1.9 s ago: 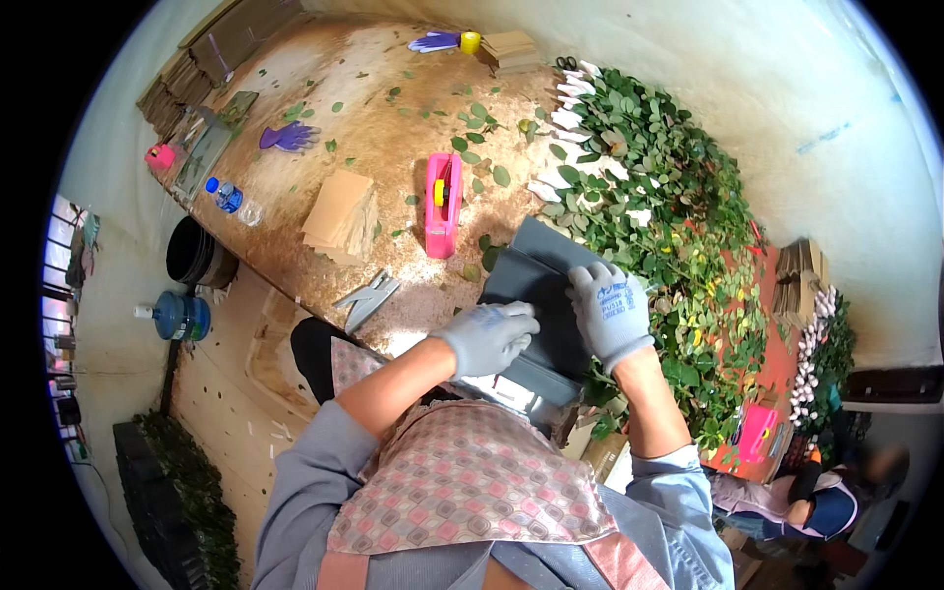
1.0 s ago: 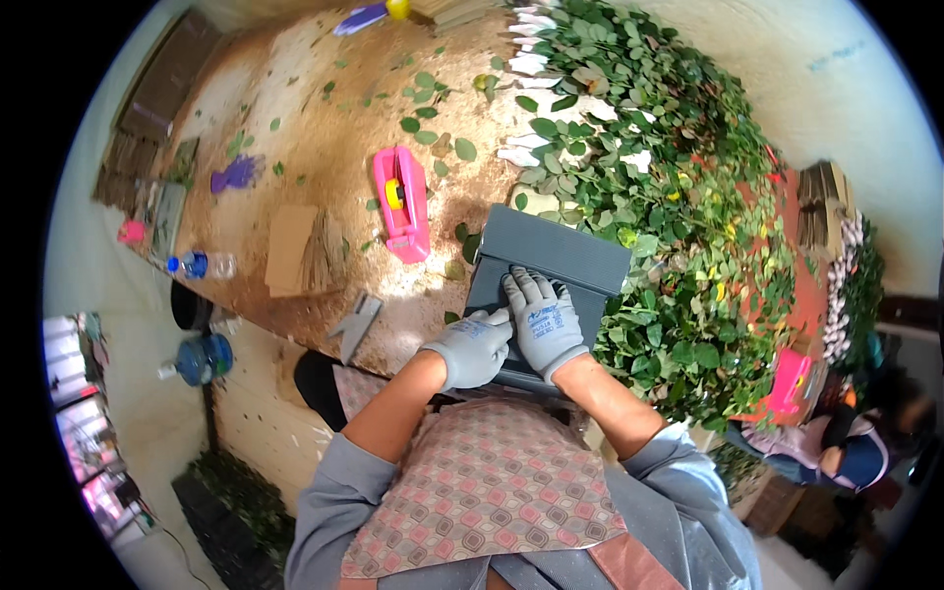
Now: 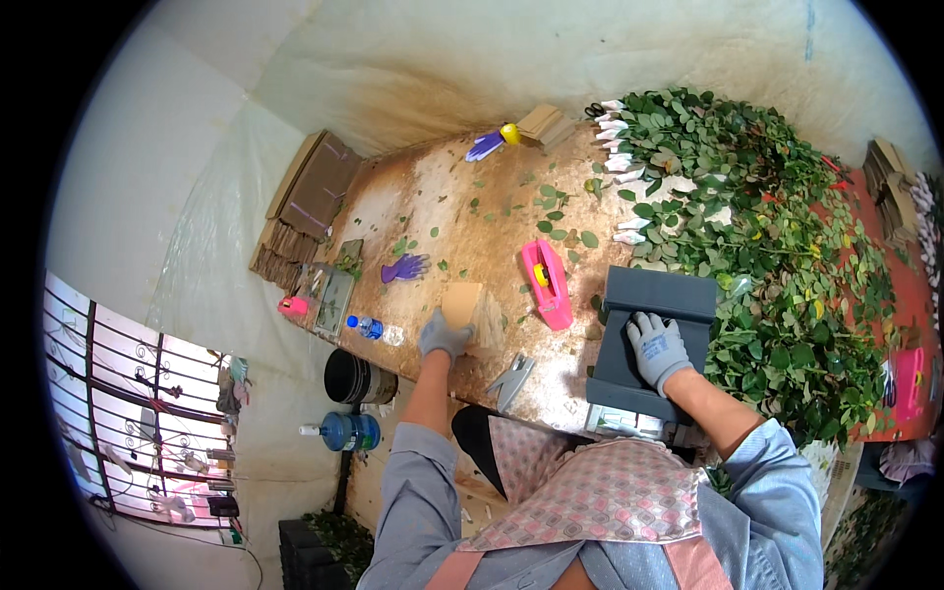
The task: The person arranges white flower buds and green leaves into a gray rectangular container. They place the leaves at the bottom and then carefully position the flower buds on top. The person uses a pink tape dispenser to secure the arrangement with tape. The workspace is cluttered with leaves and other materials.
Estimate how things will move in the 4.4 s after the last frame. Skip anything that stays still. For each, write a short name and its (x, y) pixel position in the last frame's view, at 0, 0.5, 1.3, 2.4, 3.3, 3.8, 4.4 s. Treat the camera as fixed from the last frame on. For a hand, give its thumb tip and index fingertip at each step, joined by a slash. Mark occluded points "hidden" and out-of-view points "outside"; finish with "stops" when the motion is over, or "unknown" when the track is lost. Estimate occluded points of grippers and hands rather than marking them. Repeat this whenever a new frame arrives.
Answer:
small brown cardboard sheet: (462, 305) (480, 283) (644, 344) (631, 344) stops
leafy long-stemmed rose: hidden hidden hidden hidden (710, 201) (724, 168) (711, 325)
white mesh bud sleeve: hidden hidden hidden hidden hidden (635, 190) (601, 349)
left hand: (472, 328)/(442, 310) (504, 322)/(490, 302) (626, 363)/(629, 359) (618, 401)/(629, 382) (616, 423)/(624, 394) (621, 404)/(631, 387) (624, 402)/(636, 381)
right hand: (641, 346)/(634, 325) (644, 345)/(636, 325) (646, 337)/(656, 352) (641, 359)/(641, 339) (694, 209)/(695, 202) (727, 160)/(727, 154) (740, 328)/(750, 324)

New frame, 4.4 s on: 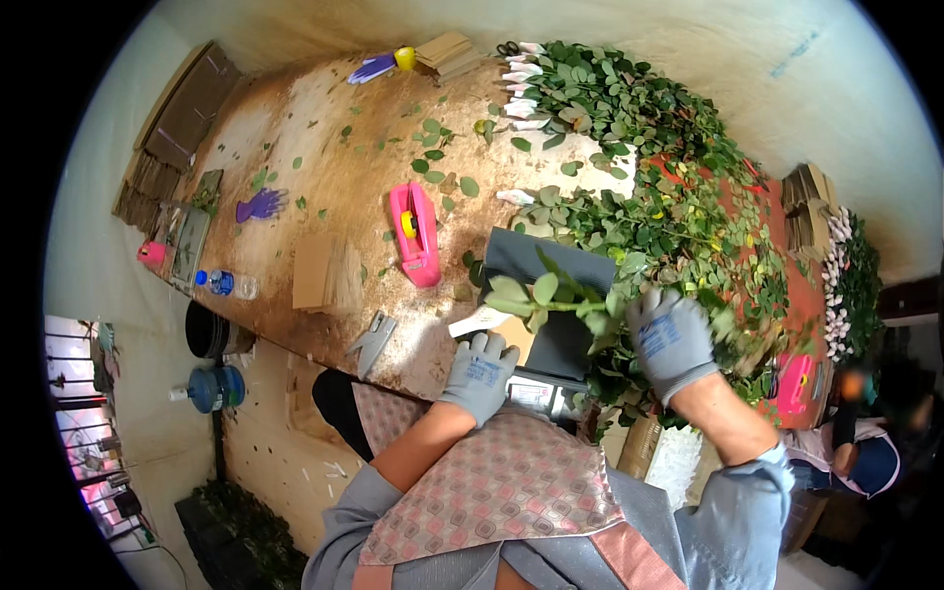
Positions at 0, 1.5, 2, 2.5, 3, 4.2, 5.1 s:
leafy long-stemmed rose: (605, 307) (582, 363) (583, 367) (581, 380) stops
leafy long-stemmed rose: hidden hidden hidden hidden hidden (589, 120) (592, 330)
white mesh bud sleeve: (475, 322) (491, 360) (389, 286) stops
white mesh bud sleeve: hidden hidden hidden hidden hidden (506, 122) (486, 303)
left hand: (498, 375)/(512, 353) (469, 352)/(468, 346) (486, 382)/(490, 360) (492, 382)/(501, 362) (477, 402)/(496, 373) (471, 412)/(484, 380) (490, 379)/(498, 360)
right hand: (637, 316)/(649, 312) (524, 361)/(507, 342) (517, 362)/(504, 354) (522, 335)/(509, 317) (592, 90)/(592, 86) (589, 109)/(588, 106) (612, 346)/(605, 335)

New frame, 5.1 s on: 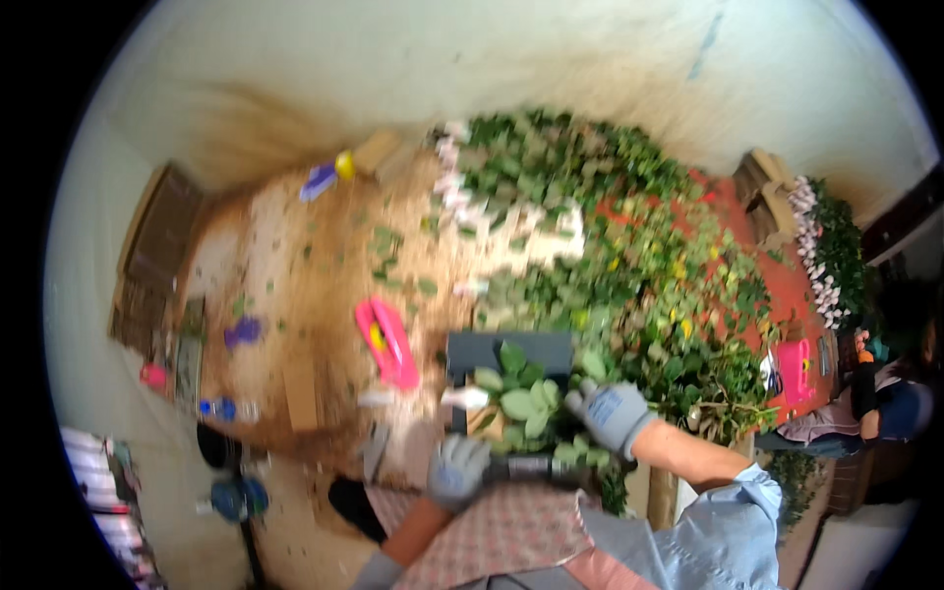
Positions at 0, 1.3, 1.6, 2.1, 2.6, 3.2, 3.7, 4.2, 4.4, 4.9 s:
leafy long-stemmed rose: (568, 401) (554, 409) (555, 412) (559, 415) (557, 426) stops
leafy long-stemmed rose: hidden hidden hidden hidden hidden (531, 193) (539, 278) (562, 394) (547, 395) (559, 401)
white mesh bud sleeve: (465, 397) (470, 427) (460, 422) (446, 416) stops
white mesh bud sleeve: hidden hidden hidden hidden hidden (472, 214) (413, 330) (475, 403) (469, 403) (476, 411)
left hand: (485, 463)/(488, 446) (435, 431)/(436, 425) (481, 465)/(477, 439) (480, 464)/(489, 444) (483, 464)/(493, 444) (480, 478)/(492, 455) (481, 467)/(490, 447) (479, 460)/(496, 440) (480, 459)/(494, 440) (490, 455)/(494, 436)
right hand: (590, 412)/(582, 402) (506, 430)/(502, 418) (506, 430)/(498, 418) (511, 442)/(491, 417) (482, 353)/(470, 333) (511, 181)/(513, 173) (527, 308)/(528, 298) (580, 415)/(577, 403) (520, 412)/(507, 388) (509, 409)/(493, 395)

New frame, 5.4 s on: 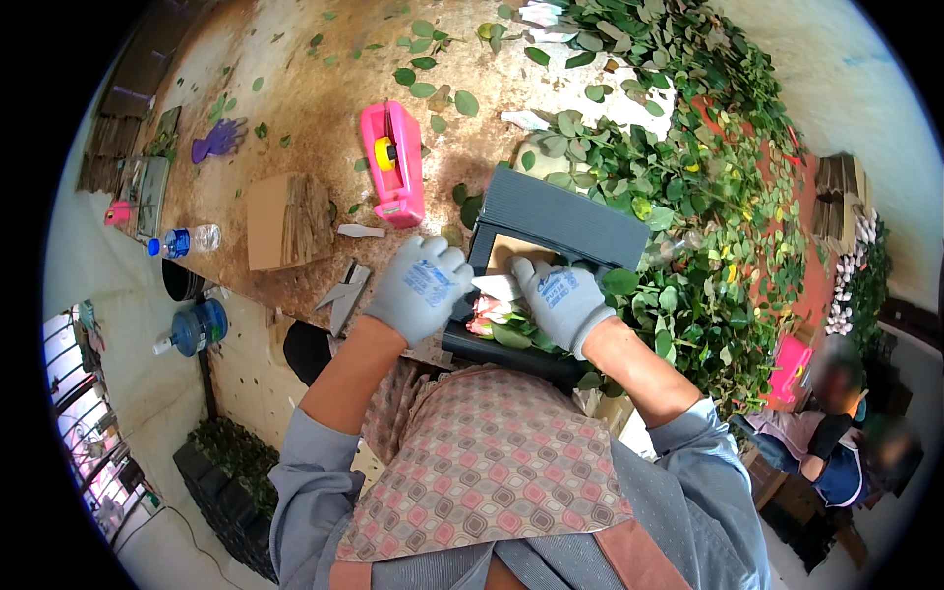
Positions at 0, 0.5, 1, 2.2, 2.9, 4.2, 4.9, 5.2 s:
leafy long-stemmed rose: (593, 302) (600, 300) (565, 315) stops
leafy long-stemmed rose: hidden hidden hidden (614, 106) (759, 60) (595, 286) stops
white mesh bud sleeve: (496, 286) (399, 267) stops
white mesh bud sleeve: hidden hidden hidden (533, 118) outside (484, 255) (484, 249) (401, 238)
left hand: (448, 288)/(456, 277) (488, 352)/(510, 318) (476, 350)/(506, 316) (470, 360)/(497, 326) (477, 339)/(507, 308) (490, 331)/(515, 301) (435, 249)/(435, 243) (469, 305)/(474, 277)
right hand: (531, 284)/(528, 272) (526, 295)/(522, 284) (561, 131)/(560, 116) (589, 96)/(585, 73) (727, 30)/(725, 13) (542, 288)/(532, 252) (539, 263)/(535, 253) (532, 269)/(528, 258)

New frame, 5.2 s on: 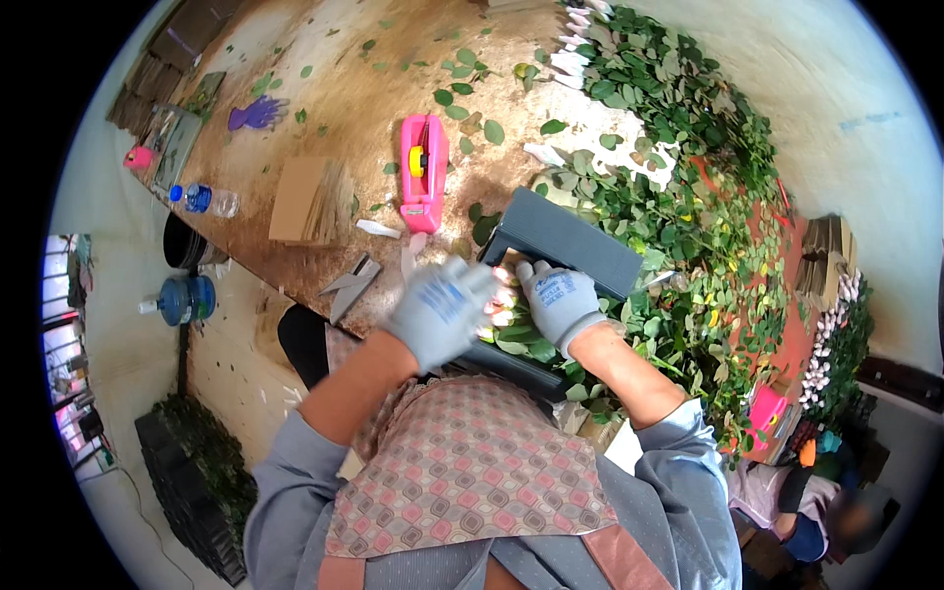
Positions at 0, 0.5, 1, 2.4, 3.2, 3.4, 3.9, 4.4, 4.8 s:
leafy long-stemmed rose: (590, 302) (584, 322) stops
leafy long-stemmed rose: hidden hidden hidden hidden (648, 88) (640, 130) (740, 193) (619, 276) (619, 286)
leafy long-stemmed rose: hidden hidden (643, 96) (625, 180) stops
white mesh bud sleeve: hidden hidden hidden hidden (565, 44) (521, 118) (670, 105) (514, 243) (513, 250)
left hand: (473, 307)/(482, 282) (501, 325)/(514, 302) (489, 335)/(505, 312) (488, 328)/(502, 303) (483, 336)/(495, 313) (494, 322)/(505, 298) (495, 312)/(512, 290) (504, 315)/(516, 292) (503, 314)/(516, 289)
right hand: (533, 286)/(531, 276) (555, 254)/(554, 231) (643, 82)/(643, 77) (629, 137)/(622, 133) (650, 85)/(648, 77) (648, 134)/(654, 124) (758, 215)/(761, 202) (630, 310)/(634, 306) (628, 322)/(635, 300)

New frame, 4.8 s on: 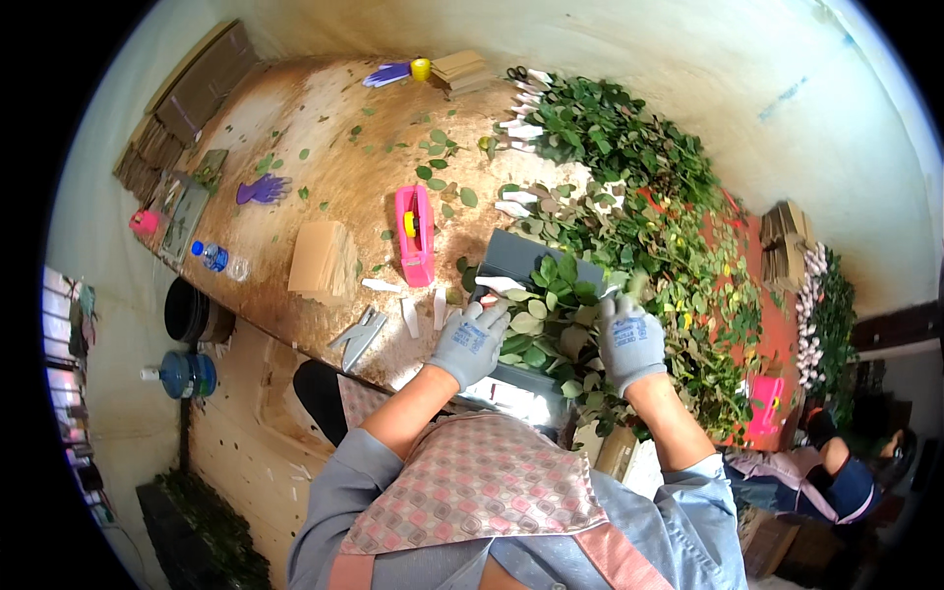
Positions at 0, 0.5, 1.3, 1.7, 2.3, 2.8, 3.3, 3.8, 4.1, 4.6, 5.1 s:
leafy long-stemmed rose: (590, 298) (577, 311) (572, 311) (571, 309) (582, 314) (572, 322) (562, 297) stops
white mesh bud sleeve: (381, 285) (381, 285) (381, 285) (381, 285) (381, 285) (381, 285) (381, 285) (396, 293) (407, 301) (311, 354) (230, 404)
white mesh bud sleeve: (499, 283) (498, 281) (491, 282) (423, 275) (417, 308) (417, 308) hidden hidden hidden hidden hidden
left hand: (498, 339)/(505, 318) (473, 295)/(485, 276) (472, 291)/(470, 286) (412, 281)/(409, 272) (500, 322)/(508, 291) (501, 331)/(513, 297) (421, 311)/(399, 293) (442, 319)/(411, 284) (440, 326)/(428, 299) (378, 326)/(367, 312) (239, 413)/(228, 411)
right hand: (604, 325)/(606, 306) (521, 297)/(525, 292) (520, 298)/(523, 291) (520, 298)/(519, 290) (583, 324)/(589, 314) (594, 332)/(595, 325) (551, 358)/(556, 336) (532, 363)/(535, 341) (529, 364)/(531, 344) (528, 359)/(532, 339) (523, 354)/(527, 336)

